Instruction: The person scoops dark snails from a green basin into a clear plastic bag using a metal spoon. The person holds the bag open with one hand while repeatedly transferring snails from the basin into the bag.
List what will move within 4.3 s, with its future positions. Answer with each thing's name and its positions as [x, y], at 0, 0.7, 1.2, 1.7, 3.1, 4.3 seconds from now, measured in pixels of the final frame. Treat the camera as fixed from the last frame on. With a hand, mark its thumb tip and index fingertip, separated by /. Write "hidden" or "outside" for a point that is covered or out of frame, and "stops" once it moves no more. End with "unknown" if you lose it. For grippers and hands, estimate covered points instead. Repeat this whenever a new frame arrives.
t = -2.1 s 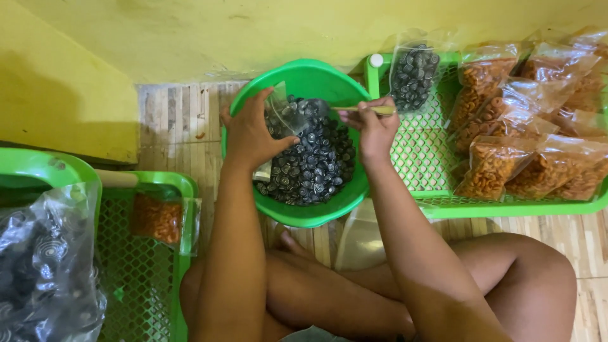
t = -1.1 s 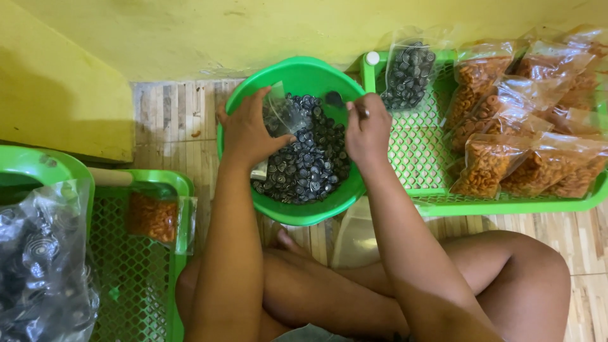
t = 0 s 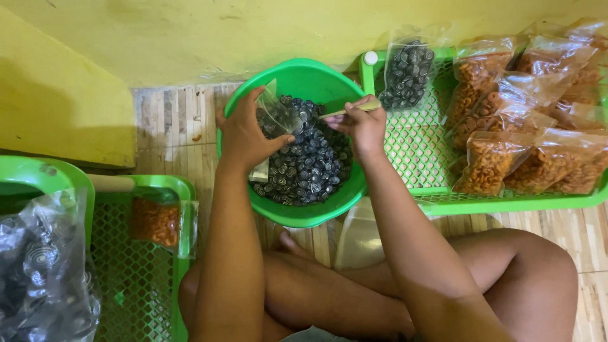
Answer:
metal spoon with yellowish handle: [338, 113] [308, 115] [344, 106] [334, 122] [338, 108] [330, 97]
right hand: [348, 103]/[351, 105] [313, 108]/[315, 115] [343, 103]/[348, 108] [329, 117]/[334, 123] [340, 104]/[342, 110] [341, 85]/[346, 89]

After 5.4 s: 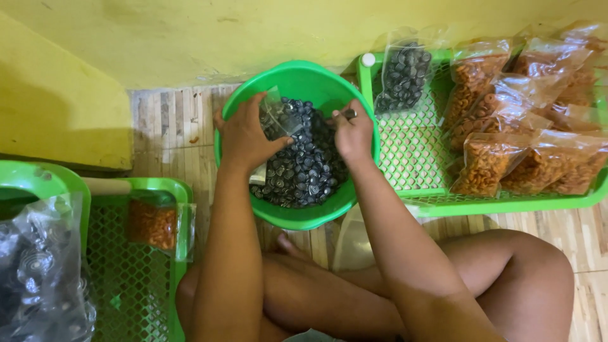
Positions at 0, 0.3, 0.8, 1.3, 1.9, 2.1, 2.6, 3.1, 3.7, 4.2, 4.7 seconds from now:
metal spoon with yellowish handle: [335, 120] [331, 122] [333, 109] [310, 116] [333, 117] [334, 122] [331, 115] [342, 105] [336, 105] [331, 123] [332, 121]
right hand: [338, 113]/[338, 117] [333, 112]/[335, 115] [346, 101]/[350, 104] [317, 115]/[319, 119] [333, 114]/[339, 119] [330, 117]/[333, 121] [340, 106]/[343, 107] [358, 99]/[362, 102] [339, 106]/[340, 111] [333, 118]/[336, 120] [333, 111]/[337, 114]

